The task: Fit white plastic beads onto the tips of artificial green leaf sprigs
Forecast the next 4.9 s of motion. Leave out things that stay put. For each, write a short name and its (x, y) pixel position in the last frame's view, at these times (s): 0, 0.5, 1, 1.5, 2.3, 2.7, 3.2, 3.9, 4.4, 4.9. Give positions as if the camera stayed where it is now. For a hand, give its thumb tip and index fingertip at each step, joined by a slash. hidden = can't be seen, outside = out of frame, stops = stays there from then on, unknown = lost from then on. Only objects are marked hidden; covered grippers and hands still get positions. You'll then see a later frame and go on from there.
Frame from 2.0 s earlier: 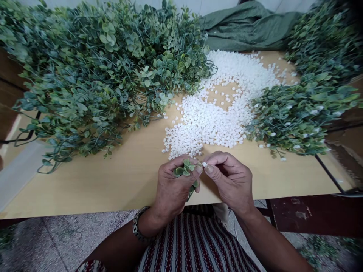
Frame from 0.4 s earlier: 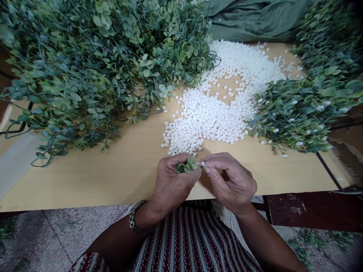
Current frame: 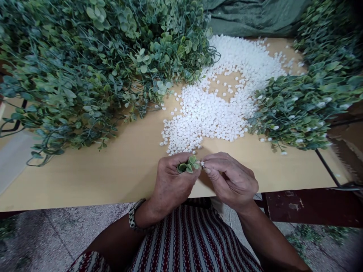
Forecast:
green leaf sprig: (189, 165) (192, 164) (198, 168) (193, 169) (186, 165) (187, 165) (197, 163) (195, 162) stops
white plastic bead: (202, 163) (204, 161) hidden hidden (200, 166) (202, 167) (211, 167) (208, 169) (206, 169) (205, 170)
white plastic bead: hidden hidden hidden hidden hidden (205, 150) (207, 157) stops
left hand: (200, 167)/(193, 179) (205, 166)/(201, 174) (212, 173)/(203, 169) (201, 165)/(196, 169) (192, 163)/(189, 162) (195, 163)/(188, 160) (203, 162)/(198, 162) (199, 164)/(199, 166) (196, 163)/(196, 169) (198, 164)/(203, 169)
right hand: (205, 168)/(202, 169) (208, 174)/(201, 166) (208, 165)/(207, 170) (207, 162)/(203, 165) (205, 149)/(202, 153) (208, 150)/(208, 156) (209, 159)/(210, 161) (206, 160)/(208, 164) (206, 162)/(207, 164) (206, 164)/(206, 166)

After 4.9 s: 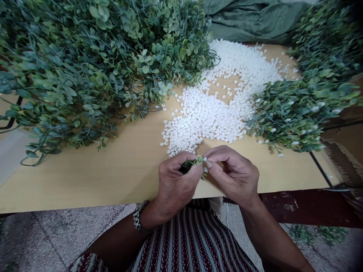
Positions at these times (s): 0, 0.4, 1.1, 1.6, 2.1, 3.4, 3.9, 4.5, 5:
green leaf sprig: (195, 164) (196, 165) (200, 166) (196, 171) (191, 169) (207, 172) (204, 170) (204, 169) (205, 172)
white plastic bead: (206, 171) (206, 172) (212, 174) (205, 172) (199, 169) (215, 178) (211, 176) (211, 176) (212, 180)
left hand: (199, 164)/(204, 170) (201, 164)/(206, 170) (208, 165)/(208, 172) (200, 170)/(205, 176) (192, 165)/(196, 169) (206, 170)/(209, 180) (202, 168)/(204, 178) (202, 168)/(206, 179) (203, 171)/(205, 185)
right hand: (207, 164)/(207, 167) (207, 166)/(207, 168) (216, 162)/(213, 161) (208, 166)/(209, 172) (206, 144)/(200, 144) (212, 165)/(215, 166) (209, 167)/(212, 170) (208, 166)/(211, 165) (210, 170)/(210, 170)

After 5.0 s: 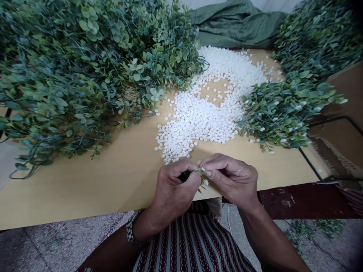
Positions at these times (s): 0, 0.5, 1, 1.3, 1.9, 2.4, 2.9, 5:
green leaf sprig: (199, 175) (200, 173) (200, 172) (201, 171) (197, 170) (193, 169) (193, 170) hidden
left hand: (197, 173)/(199, 187) (198, 169)/(201, 180) (196, 169)/(203, 178) (196, 168)/(202, 176) (194, 167)/(200, 174) (192, 168)/(199, 173) (192, 168)/(201, 174) (134, 160)/(146, 171)
right hand: (203, 172)/(203, 172) (203, 169)/(204, 169) (202, 169)/(203, 166) (203, 169)/(204, 165) (203, 169)/(201, 163) (201, 169)/(199, 162) (203, 169)/(198, 164) (140, 73)/(136, 66)

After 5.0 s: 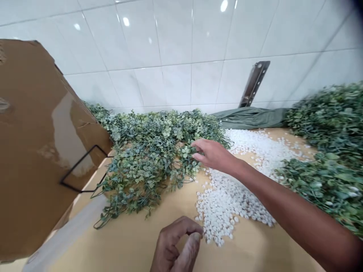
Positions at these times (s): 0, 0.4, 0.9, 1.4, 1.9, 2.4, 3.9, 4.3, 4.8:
green leaf sprig: (188, 157) (190, 145) (219, 188) (241, 231) (237, 242) (234, 243) (229, 250) (233, 256) (232, 252)
white plastic bead: hidden hidden hidden hidden hidden hidden (248, 244) (252, 254) (255, 254)
left hand: (198, 231)/(204, 245) (191, 225)/(195, 219) (221, 209)/(215, 195) (259, 244)/(254, 251) (257, 249)/(255, 247) (251, 245)/(242, 239) (246, 252)/(250, 254) (249, 266)/(258, 264) (249, 263)/(256, 265)
right hand: (194, 155)/(191, 150) (193, 138)/(194, 139) (226, 184)/(227, 185) (255, 234)/(245, 219) (257, 243)/(262, 250) (258, 248)/(268, 262) (250, 245)/(257, 252) (256, 261)/(257, 261) (255, 258)/(261, 261)

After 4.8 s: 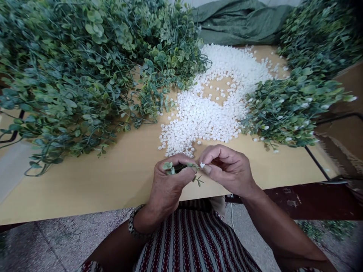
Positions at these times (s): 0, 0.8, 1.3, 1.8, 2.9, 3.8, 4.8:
green leaf sprig: (181, 168) (184, 161) (185, 160) (186, 160) (189, 160) (183, 160) (170, 163)
white plastic bead: (202, 165) (203, 155) (202, 153) (203, 153) (203, 155) (196, 151) (178, 156)
left hand: (195, 172)/(199, 172) (199, 162)/(198, 165) (197, 161)/(196, 167) (196, 160)/(196, 167) (203, 160)/(204, 165) (195, 155)/(192, 159) (189, 161)/(182, 168)
right hand: (201, 167)/(205, 168) (202, 156)/(203, 158) (201, 155)/(202, 158) (203, 157)/(205, 158) (209, 163)/(206, 159) (207, 166)/(206, 168) (203, 141)/(199, 145)

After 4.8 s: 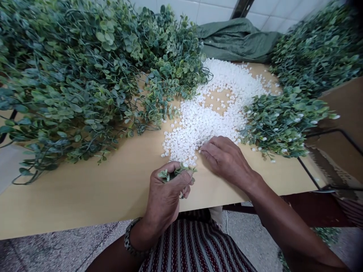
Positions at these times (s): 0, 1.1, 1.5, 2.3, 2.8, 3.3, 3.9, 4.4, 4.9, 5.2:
green leaf sprig: (177, 172) (177, 173) (184, 176) (188, 176) (187, 176) (191, 176) (190, 174) (193, 176) (190, 170) (194, 170)
white plastic bead: (185, 165) (184, 164) (195, 168) (199, 167) (198, 166) (203, 168) (200, 166) (205, 168) (201, 162) (207, 164)
left hand: (197, 170)/(189, 178) (195, 169)/(191, 175) (208, 175)/(201, 175) (209, 171)/(203, 180) (203, 170)/(201, 176) (205, 173)/(206, 179) (201, 173)/(201, 180) (202, 175)/(202, 185) (204, 170)/(202, 177) (211, 171)/(209, 173)
right hand: (206, 150)/(202, 153) (207, 157)/(202, 160) (208, 173)/(211, 171) (209, 177)/(211, 173) (209, 175)/(210, 173) (211, 176)/(210, 173) (208, 179)/(207, 171) (211, 178)/(205, 174) (212, 174)/(208, 171) (217, 171)/(215, 169)

